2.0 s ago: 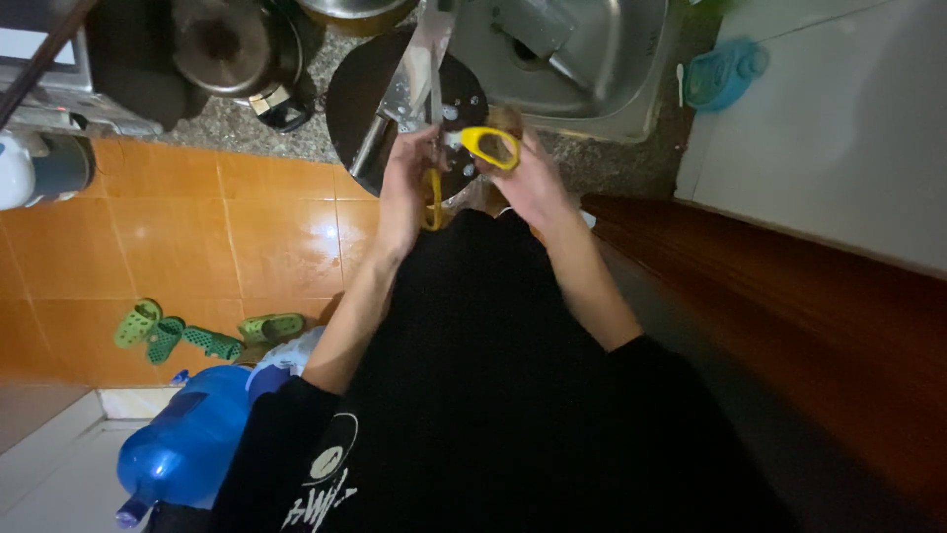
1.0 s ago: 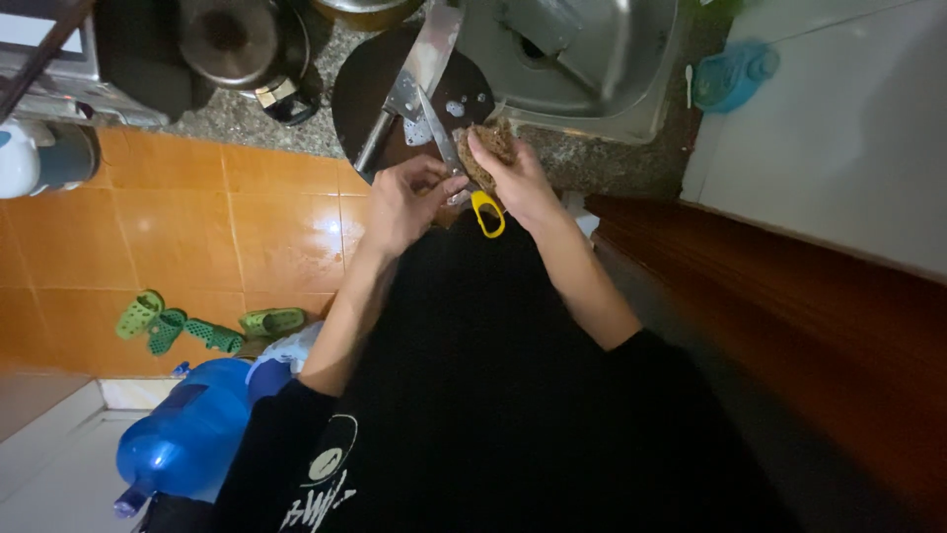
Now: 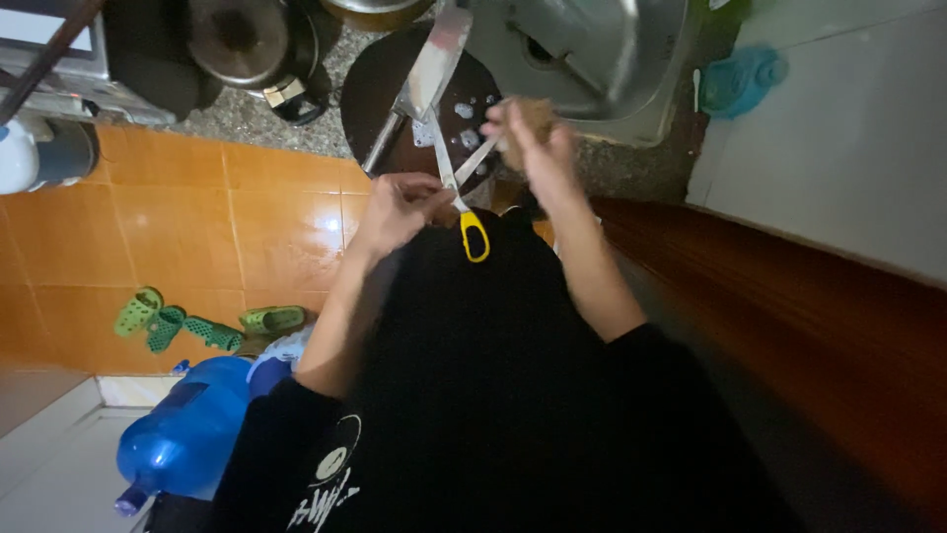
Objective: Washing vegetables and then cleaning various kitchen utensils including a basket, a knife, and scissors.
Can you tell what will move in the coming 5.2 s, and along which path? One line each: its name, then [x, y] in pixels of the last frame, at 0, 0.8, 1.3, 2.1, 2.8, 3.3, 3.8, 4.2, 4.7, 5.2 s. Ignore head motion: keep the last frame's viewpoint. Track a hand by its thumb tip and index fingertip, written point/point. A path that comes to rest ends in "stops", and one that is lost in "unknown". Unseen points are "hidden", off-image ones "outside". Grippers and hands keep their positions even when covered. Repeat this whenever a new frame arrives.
yellow-handled scissors: [453, 190] [428, 116] [457, 73] stops
brown scouring pad: [525, 130] [525, 167] [590, 96] [618, 104] [619, 148] [625, 153] [635, 147] [594, 144] [592, 77] [601, 52]
steel cleaver with a hole in the blade: [553, 28] [553, 28] [553, 28] [555, 35] [567, 57] [559, 84] [557, 81] [556, 85] [566, 1] outside
left hand: [447, 193]/[447, 186] [426, 117]/[422, 116] [551, 97]/[544, 93] [566, 63]/[566, 82] [547, 87]/[540, 85] [535, 102]/[536, 118] [525, 114]/[530, 121] [513, 123]/[518, 134] [556, 54]/[546, 61] outside
right hand: [509, 109]/[496, 110] [516, 147]/[511, 156] [581, 91]/[586, 89] [614, 93]/[627, 87] [613, 134]/[630, 138] [619, 142]/[627, 138] [639, 127]/[616, 130] [613, 119]/[595, 117] [582, 70]/[608, 43] outside

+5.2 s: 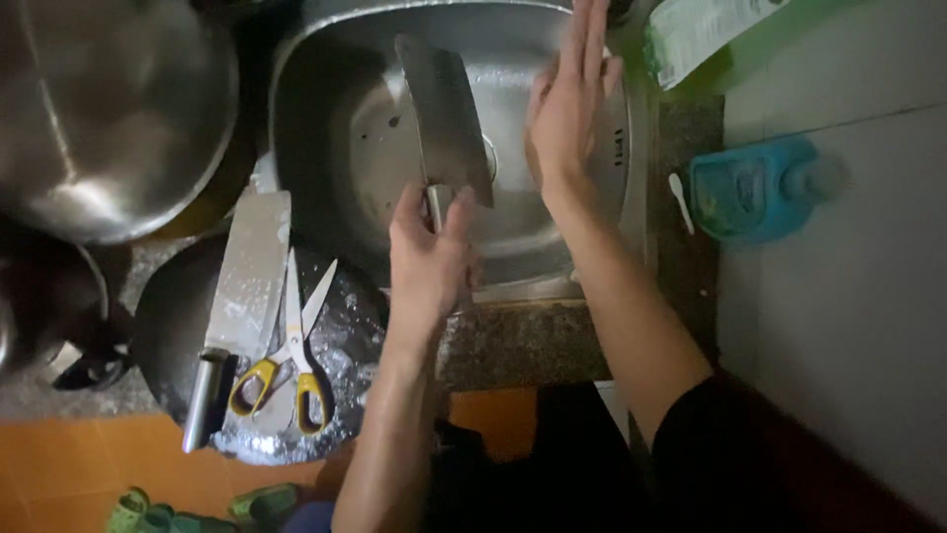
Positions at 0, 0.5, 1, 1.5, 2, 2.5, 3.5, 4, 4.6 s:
brown scouring pad: [579, 243] [586, 189] [593, 137] [591, 175] [609, 170] [594, 175] stops
steel cleaver with a hole in the blade: [445, 126] [443, 139] [391, 123] [428, 141] [506, 158] [483, 137] [475, 180] [412, 178] [443, 154]
left hand: [466, 194]/[460, 189] [450, 184]/[458, 204] [442, 174]/[443, 193] [458, 189]/[440, 186] [448, 213]/[436, 191] [432, 209]/[419, 207] [461, 189]/[450, 201] [486, 179]/[483, 186] [504, 185]/[495, 184]
right hand: [551, 67]/[584, 7] [578, 38]/outside [576, 126]/[636, 85] [586, 160]/[632, 129] [596, 161]/[639, 127] [599, 154]/[635, 126] [589, 162]/[618, 134] [588, 155]/[609, 132] [586, 155]/[606, 132]

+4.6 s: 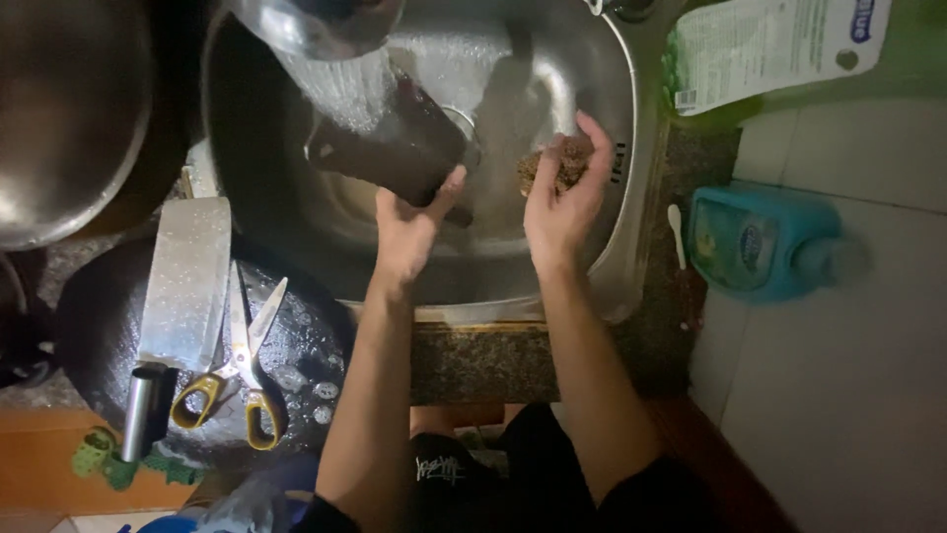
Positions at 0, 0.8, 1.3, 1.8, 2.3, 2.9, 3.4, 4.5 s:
brown scouring pad: [556, 166] [542, 175] [512, 50] [547, 143] [511, 333] [303, 341] [304, 317] hidden
steel cleaver with a hole in the blade: [392, 138] [354, 143] [370, 144] [289, 159] [332, 297] [237, 303] [281, 300] [259, 373]
left hand: [461, 175]/[454, 171] [439, 180]/[427, 173] [435, 184]/[428, 184] [417, 215]/[389, 201] [345, 336]/[329, 351] [284, 357]/[270, 343] [327, 372]/[318, 368] [151, 384]/[275, 379]
right hand: [556, 143]/[579, 117] [531, 152]/[562, 117] [482, 37]/outside [536, 129]/[566, 87] [531, 303]/[511, 312] [314, 265]/[256, 332] [251, 253]/[324, 308] [252, 236]/[217, 169]

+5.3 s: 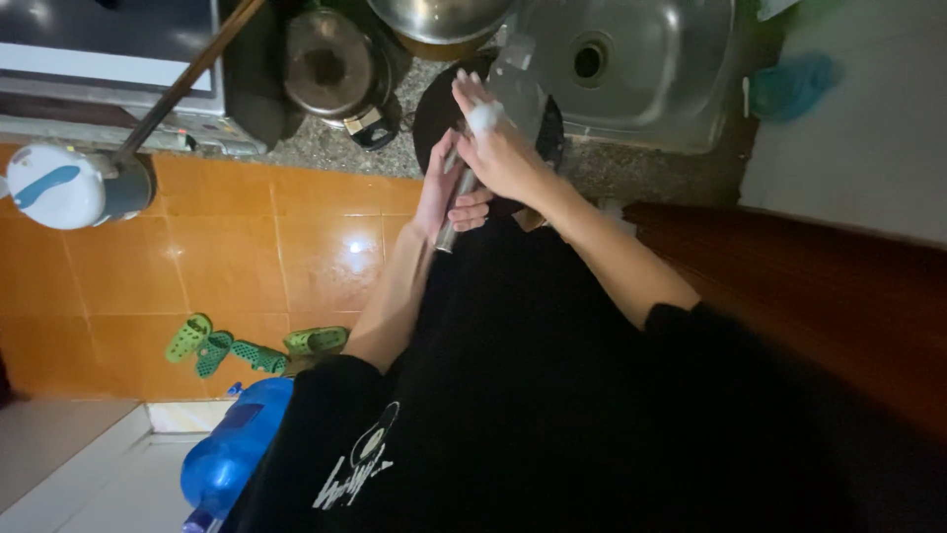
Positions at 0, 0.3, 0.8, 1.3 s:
steel cleaver with a hole in the blade: [515, 104] [497, 126] [505, 133] [497, 129]
left hand: [445, 131]/[494, 164] [435, 123]/[488, 151] [447, 129]/[509, 149] [468, 139]/[517, 159]
right hand: [460, 130]/[465, 75] [490, 84]/[502, 34] [505, 71]/[519, 25] [498, 105]/[512, 55]

